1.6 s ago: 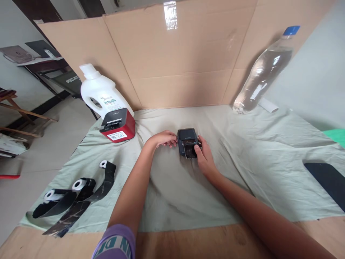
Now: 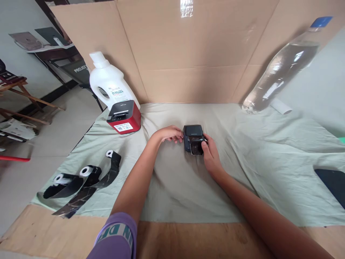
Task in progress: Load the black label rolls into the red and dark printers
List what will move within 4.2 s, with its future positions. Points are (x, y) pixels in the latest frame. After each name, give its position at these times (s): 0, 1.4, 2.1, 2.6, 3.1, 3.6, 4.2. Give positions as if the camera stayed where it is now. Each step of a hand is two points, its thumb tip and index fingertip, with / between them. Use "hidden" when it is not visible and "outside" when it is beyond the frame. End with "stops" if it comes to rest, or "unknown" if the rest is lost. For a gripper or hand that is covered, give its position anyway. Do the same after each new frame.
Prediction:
black label roll with marbled strip: hidden hidden (195, 139) (194, 137) (196, 127) (124, 155) (129, 158)
left hand: (183, 138)/(182, 139) (185, 131)/(186, 121) (185, 121)/(184, 128) (193, 129)/(196, 128) (192, 127)/(194, 119) (126, 159)/(119, 158) (116, 156)/(113, 149)

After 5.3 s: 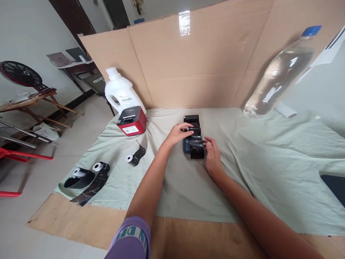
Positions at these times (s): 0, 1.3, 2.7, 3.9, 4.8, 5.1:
black label roll with long strip: (193, 135) (193, 140) (194, 143) (194, 151) stops
left hand: (192, 131)/(193, 127) (190, 131)/(191, 131) (192, 162)/(193, 162) stops
right hand: (208, 141)/(203, 138) (207, 141)/(203, 140) (198, 125)/(193, 122) (187, 136)/(190, 128) stops

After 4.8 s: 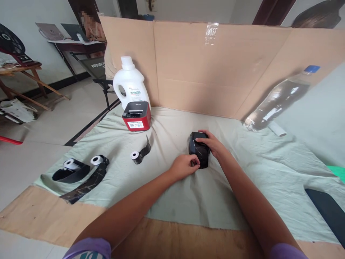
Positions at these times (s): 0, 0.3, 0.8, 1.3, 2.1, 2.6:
right hand: (196, 140)/(198, 131) (196, 140)/(197, 132) (196, 139)/(199, 131) (195, 139)/(203, 129) (195, 139)/(205, 130) (193, 141)/(201, 129)

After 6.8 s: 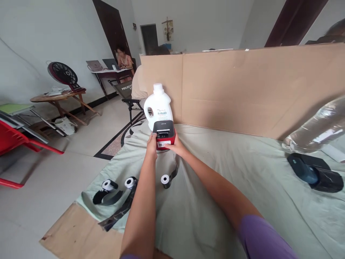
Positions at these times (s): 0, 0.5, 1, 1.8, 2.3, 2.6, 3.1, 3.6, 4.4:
red and black printer: (164, 135) (226, 147) (237, 169) (237, 170) stops
left hand: (156, 133)/(157, 131) (218, 149)/(210, 136) (230, 174)/(222, 159) (231, 178)/(221, 160) (230, 178)/(222, 161) (229, 179)/(227, 171) (225, 171)/(225, 175) (227, 174)/(227, 172) (229, 176)/(227, 171)
right hand: (163, 145)/(174, 127) (224, 165)/(247, 139) (239, 190)/(258, 165) (239, 191)/(258, 167) (238, 191)/(259, 168) (238, 191)/(259, 168) (238, 191)/(257, 167) (239, 192)/(259, 166) (240, 192)/(260, 166)

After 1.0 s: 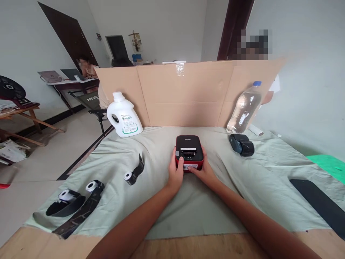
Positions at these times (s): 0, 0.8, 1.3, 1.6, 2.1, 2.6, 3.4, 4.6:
left hand: (180, 155)/(176, 146) (181, 158)/(175, 147) (180, 158)/(176, 147) (179, 159)/(179, 154) (176, 154)/(178, 157) (177, 155)/(179, 155) (178, 157)/(179, 154) (178, 156)/(178, 147)
right hand: (189, 166)/(201, 144) (189, 167)/(202, 146) (189, 168)/(203, 147) (189, 167)/(203, 147) (189, 168)/(201, 147) (189, 167)/(202, 145) (190, 167)/(203, 145) (191, 150)/(187, 152)

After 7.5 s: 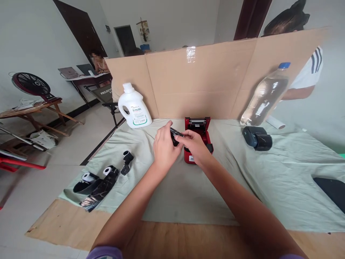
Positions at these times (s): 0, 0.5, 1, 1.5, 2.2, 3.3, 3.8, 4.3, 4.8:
red and black printer: (198, 141) (198, 141) (198, 141) (198, 141) (197, 144) (198, 143) (198, 144) (196, 146) (139, 124)
black label roll with marbled strip: (176, 136) (178, 137) (198, 143) (197, 145) hidden hidden hidden hidden hidden
left hand: (180, 139)/(172, 120) (177, 141)/(173, 125) (195, 155)/(195, 143) (195, 153)/(198, 149) (195, 155)/(200, 152) (184, 150)/(185, 137) (184, 146)/(184, 138) (190, 149)/(187, 137) (133, 127)/(136, 122)
right hand: (175, 135)/(181, 136) (176, 140)/(178, 136) (201, 136)/(197, 137) (201, 130)/(203, 134) (210, 138)/(208, 130) (211, 138)/(206, 131) (210, 139)/(212, 129) (201, 155)/(206, 138) unknown

